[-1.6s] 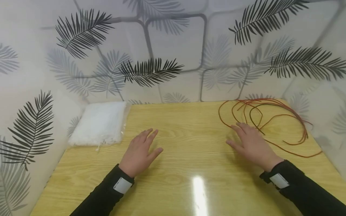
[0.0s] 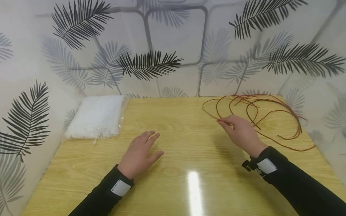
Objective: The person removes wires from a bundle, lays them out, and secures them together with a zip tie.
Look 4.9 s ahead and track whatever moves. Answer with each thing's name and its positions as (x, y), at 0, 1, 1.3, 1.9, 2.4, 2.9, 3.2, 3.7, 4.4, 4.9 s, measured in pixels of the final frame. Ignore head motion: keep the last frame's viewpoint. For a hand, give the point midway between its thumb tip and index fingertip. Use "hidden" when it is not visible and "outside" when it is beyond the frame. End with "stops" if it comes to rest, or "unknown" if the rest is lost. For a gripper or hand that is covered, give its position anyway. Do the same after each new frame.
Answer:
red wire: (221, 121) (182, 157) (185, 155) (187, 157) (187, 155) (187, 153) (188, 153) (189, 154) stops
left hand: (164, 139) (161, 153) (151, 152) (140, 152) (130, 151) (128, 151) (128, 152) (131, 153) (135, 152) (139, 152)
right hand: (216, 122) (219, 151) (230, 151) (242, 151) (247, 149) (249, 150) (251, 150) (250, 150) (248, 140) (247, 125)

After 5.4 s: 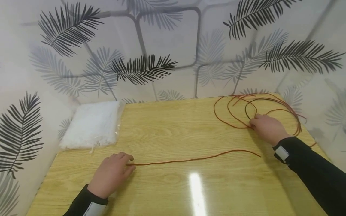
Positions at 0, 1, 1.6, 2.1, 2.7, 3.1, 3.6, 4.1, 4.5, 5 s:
red wire: (251, 126) (212, 152) (209, 157) (197, 149) (189, 154) (190, 155) (192, 158) (192, 161) (194, 160) (195, 159)
left hand: (138, 160) (180, 153) (177, 155) (155, 150) (139, 158) (141, 157) (144, 158) (144, 161) stops
right hand: (245, 126) (210, 150) (210, 152) (223, 143) (230, 145) (237, 147) (248, 150) (253, 151) (255, 149) (249, 151)

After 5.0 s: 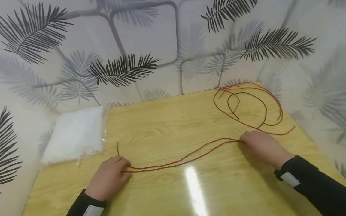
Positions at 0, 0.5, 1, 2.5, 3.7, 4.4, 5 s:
red wire: (182, 164) (180, 162) (182, 158) (183, 156) (184, 157) (183, 161) (183, 161)
left hand: (136, 165) (133, 164) (130, 163) (120, 162) (119, 163) (127, 162) (131, 165)
right hand: (236, 141) (235, 140) (241, 139) (244, 140) (243, 141) (236, 127) (233, 109)

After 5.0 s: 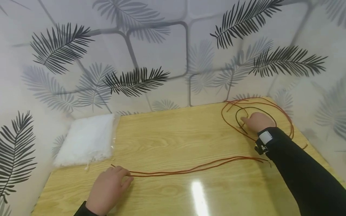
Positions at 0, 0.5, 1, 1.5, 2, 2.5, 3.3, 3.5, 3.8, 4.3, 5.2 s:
red wire: (261, 103) (260, 103) (258, 102) (239, 104) (231, 115) (225, 122) (216, 140) (216, 143) (216, 147) (202, 148) (205, 155)
left hand: (137, 173) (138, 174) (141, 174) (142, 175) (162, 174) (192, 176) (165, 184) (158, 184) (140, 180) (117, 171) (118, 168)
right hand: (241, 122) (243, 118) (245, 106) (244, 108) (208, 152) (193, 174) (218, 137) (217, 137) (222, 136) (230, 132) (253, 144)

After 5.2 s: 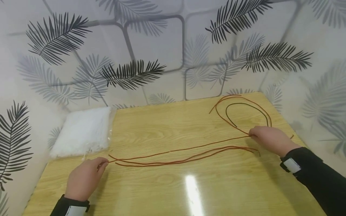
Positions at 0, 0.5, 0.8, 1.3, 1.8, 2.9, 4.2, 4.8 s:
red wire: (200, 146) (200, 153) (200, 152) (200, 153) (199, 154) (200, 155) stops
left hand: (115, 160) (112, 163) (114, 162) (119, 157) (135, 160) (134, 161) (134, 160) (140, 163)
right hand: (245, 136) (249, 144) (248, 146) (244, 142) (230, 146) (236, 147) (235, 147) (252, 114)

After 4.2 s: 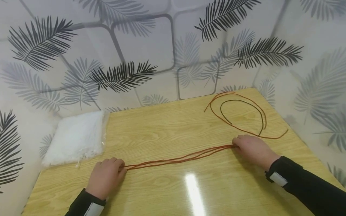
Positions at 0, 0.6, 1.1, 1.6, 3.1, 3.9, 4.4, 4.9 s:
red wire: (242, 96) (242, 96) (241, 96) hidden (233, 90) (194, 155) (212, 144) (198, 148)
left hand: (130, 164) (135, 166) (135, 168) (134, 169) (138, 169) (173, 141) (156, 137) (143, 150)
right hand: (230, 145) (246, 111) (256, 111) unknown

